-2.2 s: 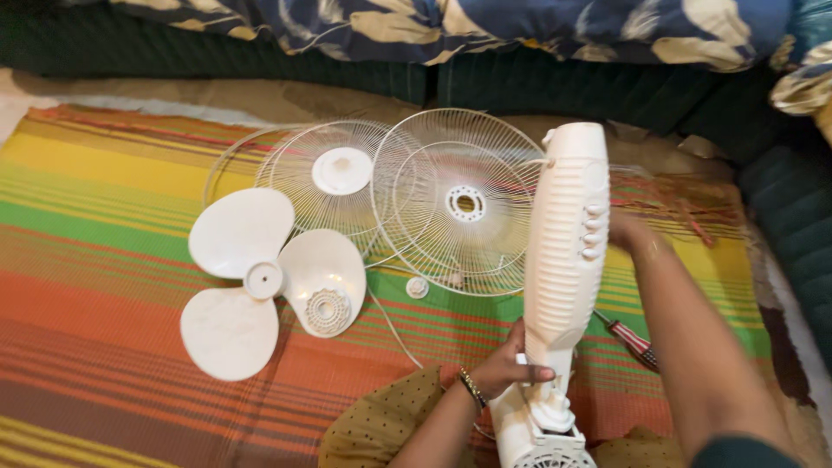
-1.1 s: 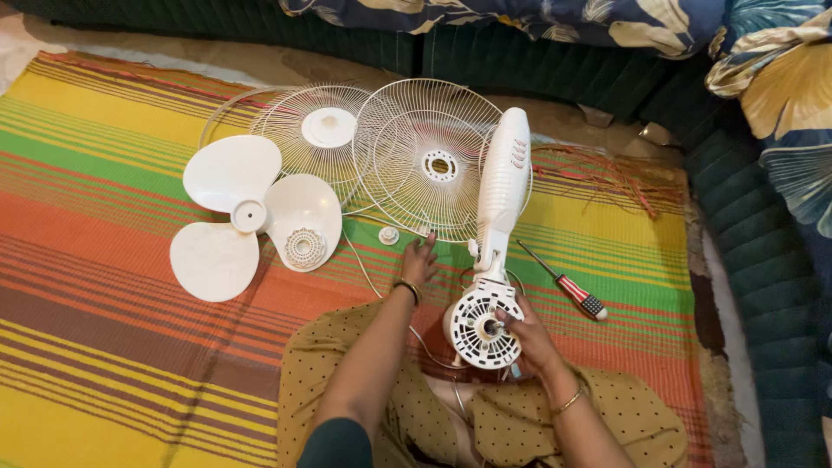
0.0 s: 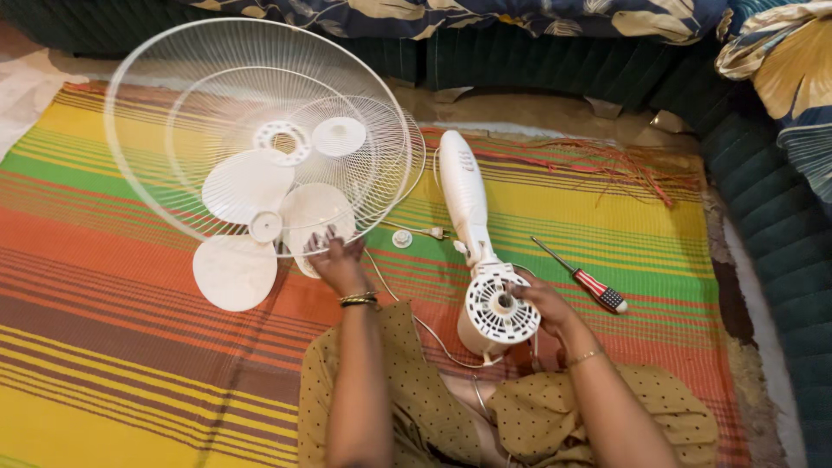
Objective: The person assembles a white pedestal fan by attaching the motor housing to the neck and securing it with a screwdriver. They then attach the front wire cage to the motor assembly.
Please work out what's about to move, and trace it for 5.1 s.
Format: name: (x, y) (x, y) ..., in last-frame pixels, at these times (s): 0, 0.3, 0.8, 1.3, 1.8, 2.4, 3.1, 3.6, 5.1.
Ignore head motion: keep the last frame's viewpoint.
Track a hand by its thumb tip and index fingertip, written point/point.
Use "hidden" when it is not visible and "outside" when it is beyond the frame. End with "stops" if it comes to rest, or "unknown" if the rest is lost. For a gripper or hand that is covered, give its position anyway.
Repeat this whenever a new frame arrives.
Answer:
wire fan cage with open hub: (281, 142) (269, 156) (372, 118) (526, 257) (509, 280) (502, 277) (505, 275) (513, 291) (517, 274)
left hand: (335, 240)/(313, 237) (325, 250)/(308, 249) (347, 249)/(349, 234) (377, 334)/(382, 333) (382, 332)/(391, 339) (390, 321)/(389, 313) (348, 242)/(319, 239) (353, 237)/(306, 244) (542, 257)/(507, 210)
right hand: (510, 288)/(500, 270) (512, 281)/(503, 266) (554, 247)/(535, 246) (764, 253)/(708, 238) (674, 269)/(654, 249) (644, 265)/(635, 261) (662, 256)/(662, 242) (660, 249)/(658, 236) (625, 309)/(615, 288)

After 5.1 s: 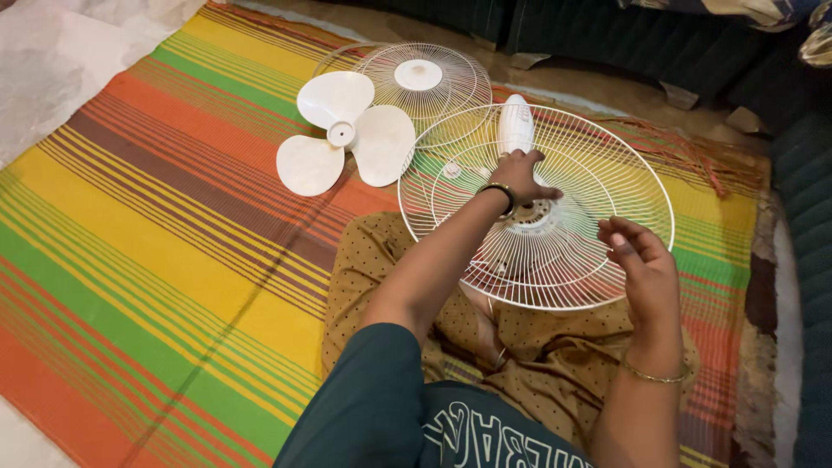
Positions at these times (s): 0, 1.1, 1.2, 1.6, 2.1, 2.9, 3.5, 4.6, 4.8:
round white plastic lock nut: hidden (565, 200) (558, 189) (542, 194) (536, 196) (524, 192) (517, 177) (520, 212) (515, 216)
left hand: (560, 200)/(541, 157) (505, 252)/(505, 233) (497, 313)/(504, 302) (569, 415)/(575, 400) (489, 349)/(497, 338) (408, 201)/(373, 172) (415, 197)/(406, 163) (499, 232)/(494, 209) (490, 207)/(495, 201)
right hand: (616, 237)/(613, 222) (581, 216)/(587, 198) (563, 213)/(581, 188) (539, 219)/(564, 186) (534, 209)/(561, 171) (522, 201)/(530, 196) (523, 211)/(518, 184) (524, 235)/(528, 202) (513, 219)/(543, 213)

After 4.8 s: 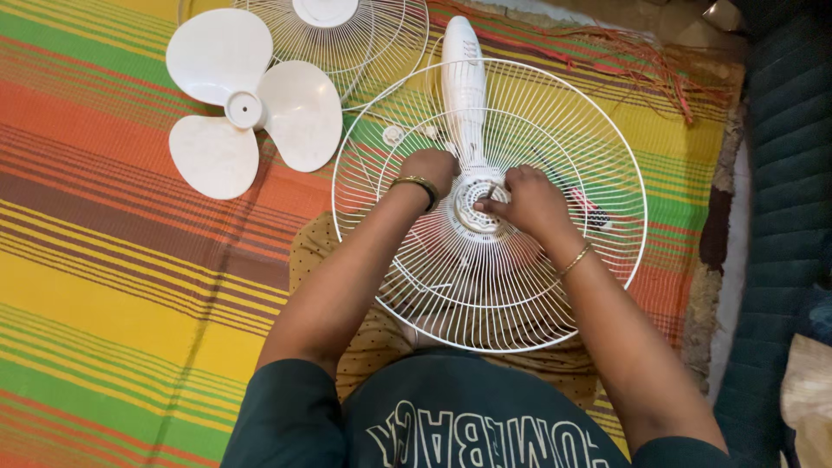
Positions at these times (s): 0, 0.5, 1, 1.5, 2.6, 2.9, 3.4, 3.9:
round white plastic lock nut: (481, 204) (490, 205) (489, 198) (486, 202) (490, 193) (488, 188) (482, 201) (486, 200)
left hand: (450, 189)/(454, 176) (452, 196)/(457, 183) (472, 216)/(457, 168) (476, 217)/(457, 162) (463, 222)/(460, 190) (461, 212)/(461, 178) (456, 224)/(452, 189) (448, 216)/(454, 187)
right hand: (479, 211)/(513, 195) (513, 181)/(507, 183) (524, 164)/(502, 177) (524, 162)/(502, 172) (480, 220)/(514, 180) (478, 213)/(514, 176) (484, 237)/(487, 180) (464, 221)/(514, 192)

